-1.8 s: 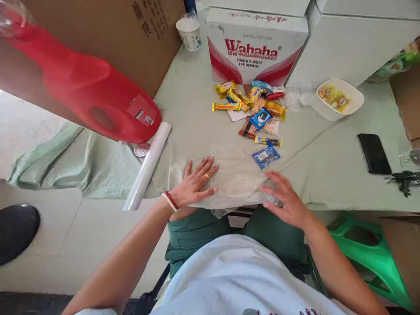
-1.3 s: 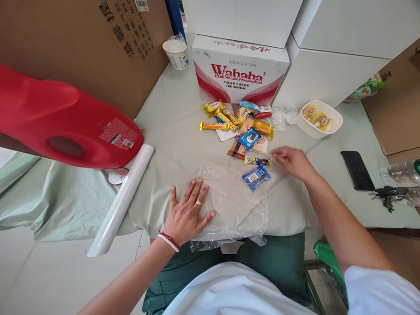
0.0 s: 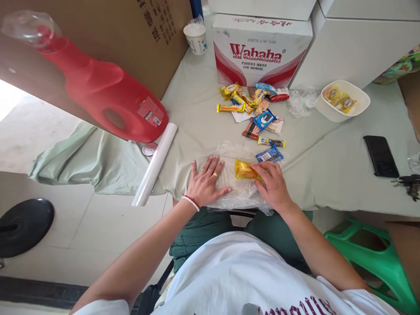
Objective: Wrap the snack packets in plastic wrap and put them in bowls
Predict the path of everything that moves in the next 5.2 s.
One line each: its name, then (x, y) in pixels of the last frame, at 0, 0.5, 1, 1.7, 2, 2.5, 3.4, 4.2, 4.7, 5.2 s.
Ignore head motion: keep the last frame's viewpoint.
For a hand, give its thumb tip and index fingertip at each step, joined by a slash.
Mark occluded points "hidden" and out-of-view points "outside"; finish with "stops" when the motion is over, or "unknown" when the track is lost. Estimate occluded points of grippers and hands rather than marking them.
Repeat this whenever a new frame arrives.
yellow snack packet: (245, 171) (243, 176) (243, 176) (237, 176) (237, 176) (242, 177) (245, 179) (238, 177) (301, 134) (335, 94)
clear plastic wrap sheet: (238, 179) (241, 179) (243, 173) (240, 177) (235, 176) (238, 179) (255, 184) (240, 178) (301, 134) (335, 94)
left hand: (231, 187)/(225, 162) (207, 199)/(225, 190) (213, 160)/(211, 167) (231, 180)/(239, 176) (220, 161)/(217, 152) (227, 172)/(218, 174) (245, 189)/(253, 178) (216, 190)/(223, 188) (209, 171)/(211, 169) (209, 171)/(212, 169)
right hand: (255, 179)/(246, 165) (259, 215)/(255, 197) (276, 167)/(272, 165) (244, 177)/(236, 178) (243, 187)/(237, 188) (242, 189)/(236, 188) (266, 174)/(270, 170) (225, 189)/(229, 173) (308, 134)/(307, 125) (334, 94)/(340, 92)

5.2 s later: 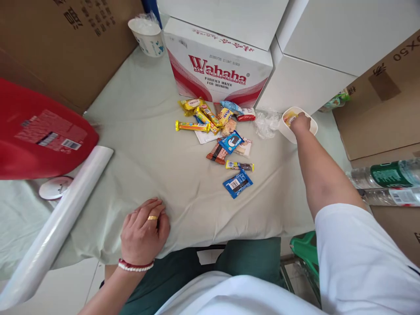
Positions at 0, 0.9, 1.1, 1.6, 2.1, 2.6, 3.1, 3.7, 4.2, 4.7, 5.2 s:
clear plastic wrap sheet: (266, 125) (260, 193) (219, 220) (201, 231) (217, 242) (233, 250) (227, 229) (240, 234) (236, 234) (229, 227) (218, 215)
left hand: (163, 212)/(168, 209) (199, 225)/(202, 222) (228, 227)/(233, 221) (211, 234)/(212, 229) (194, 239)/(191, 233) (232, 243)/(219, 221) (215, 241)/(208, 231) (215, 243)/(206, 234) (216, 238)/(208, 242) (201, 221)/(200, 224) (186, 229)/(199, 217)
right hand: (293, 119)/(297, 117) (261, 209)/(258, 210) (231, 243)/(226, 245) (215, 241)/(217, 236) (251, 222)/(251, 220) (244, 227)/(246, 221) (253, 223)/(244, 214) (250, 219)/(247, 214) (243, 215)/(241, 213) (250, 208)/(248, 209) (234, 197)/(236, 200)

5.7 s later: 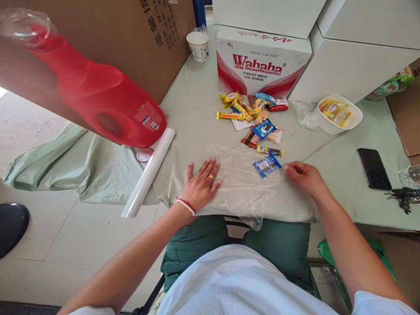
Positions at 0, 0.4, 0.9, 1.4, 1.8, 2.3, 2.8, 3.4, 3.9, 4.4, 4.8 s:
light blue snack packet: (265, 98) (263, 97) (234, 169) (258, 196) (265, 186) (248, 186) (252, 189) (252, 189) (252, 193) (247, 189) (247, 190)
clear plastic wrap sheet: (244, 184) (242, 173) (245, 186) (247, 191) (247, 191) (247, 192) (252, 188) (246, 179) (242, 182) (246, 188) (244, 190)
left hand: (219, 180)/(221, 163) (220, 181)/(220, 162) (235, 192)/(227, 171) (223, 186)/(224, 171) (220, 190)/(221, 174) (208, 199)/(220, 181) (221, 193)/(225, 193) (234, 202)/(242, 200) (245, 191)/(249, 188) (213, 158)/(220, 167) (230, 189)/(224, 182)
right hand: (284, 164)/(285, 168) (268, 105)/(269, 95) (252, 167)/(240, 160) (264, 194)/(257, 181) (263, 192)/(257, 175) (250, 203)/(246, 183) (284, 212)/(274, 208) (254, 164)/(252, 147) (253, 186)/(242, 180) (254, 196)/(238, 194) (252, 196)/(238, 193)

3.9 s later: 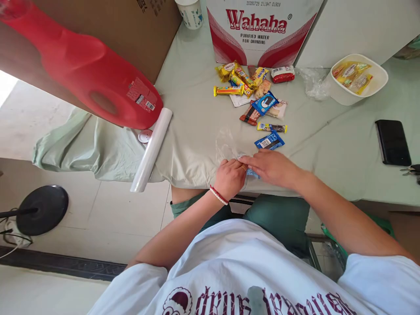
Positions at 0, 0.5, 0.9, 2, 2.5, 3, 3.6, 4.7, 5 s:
light blue snack packet: (249, 170) (245, 166) (245, 167) (239, 166) (330, 109) (350, 94) (370, 80) stops
clear plastic wrap sheet: (240, 159) (244, 165) (241, 166) (239, 166) (330, 109) (350, 94) (370, 80) stops
clear plastic wrap sheet: (316, 84) (316, 84) (316, 84) (316, 84) (316, 84) (316, 84) (310, 93) (248, 174) (257, 170)
left hand: (244, 169)/(248, 167) (209, 136)/(218, 146) (228, 167)/(222, 160) (235, 179)/(244, 177) (208, 161)/(211, 161) (209, 162)/(211, 160) (207, 161)/(210, 161) (258, 178)/(257, 163) (241, 169)/(241, 169)
right hand: (251, 163)/(240, 158) (253, 173)/(237, 172) (251, 173)/(238, 171) (237, 162)/(236, 161) (342, 108)/(339, 99) unknown

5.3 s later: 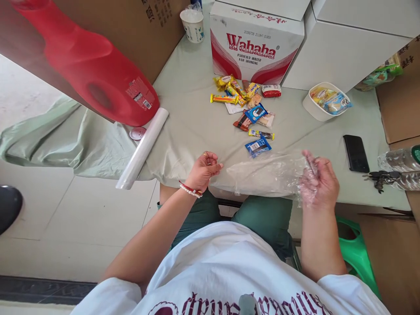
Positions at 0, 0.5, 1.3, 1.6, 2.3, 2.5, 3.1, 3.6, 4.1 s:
orange cracker packet: (254, 101) (254, 101) (254, 101) (254, 101) (259, 99) (280, 92) (232, 159) (229, 159) (231, 162)
clear plastic wrap sheet: (269, 175) (245, 158) (230, 158) (233, 161) (231, 160) (231, 160) (232, 158) (230, 159) (234, 162)
left hand: (227, 165)/(216, 160) (228, 159)/(223, 159) (207, 152)/(207, 146) (212, 164)/(213, 148) (211, 163)/(211, 148) (211, 164)/(212, 147) (212, 164)/(212, 148) (211, 164)/(211, 147) (201, 170)/(213, 161)
right hand: (321, 158)/(317, 167) (220, 181)/(213, 169) (247, 174)/(244, 163) (273, 164)/(277, 155) (251, 106)/(258, 100) (276, 100)/(284, 92) (231, 169)/(229, 151) (230, 165)/(228, 152) (258, 192)/(251, 185)

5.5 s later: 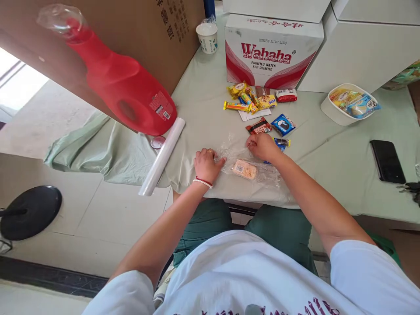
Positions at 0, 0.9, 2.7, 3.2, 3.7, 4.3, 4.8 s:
orange cracker packet: (245, 170) (247, 168) (346, 104) (346, 107) stops
clear plastic wrap sheet: (247, 166) (255, 171) (346, 104) (346, 106) (347, 110) stops
roll of plastic wrap: (163, 156) (163, 156) (163, 156) (163, 156) (169, 151) (239, 174) (245, 179)
left hand: (223, 158)/(217, 158) (246, 182)/(253, 168) (212, 170)/(215, 169) (199, 169)/(203, 168) (169, 169)/(163, 168) (238, 197)/(230, 189) (245, 202)/(236, 198)
right hand: (252, 146)/(246, 146) (269, 176)/(267, 166) (369, 81)/(366, 91) (353, 102)/(340, 112) (331, 192)/(325, 186) (268, 155)/(259, 166) (263, 157)/(262, 168)

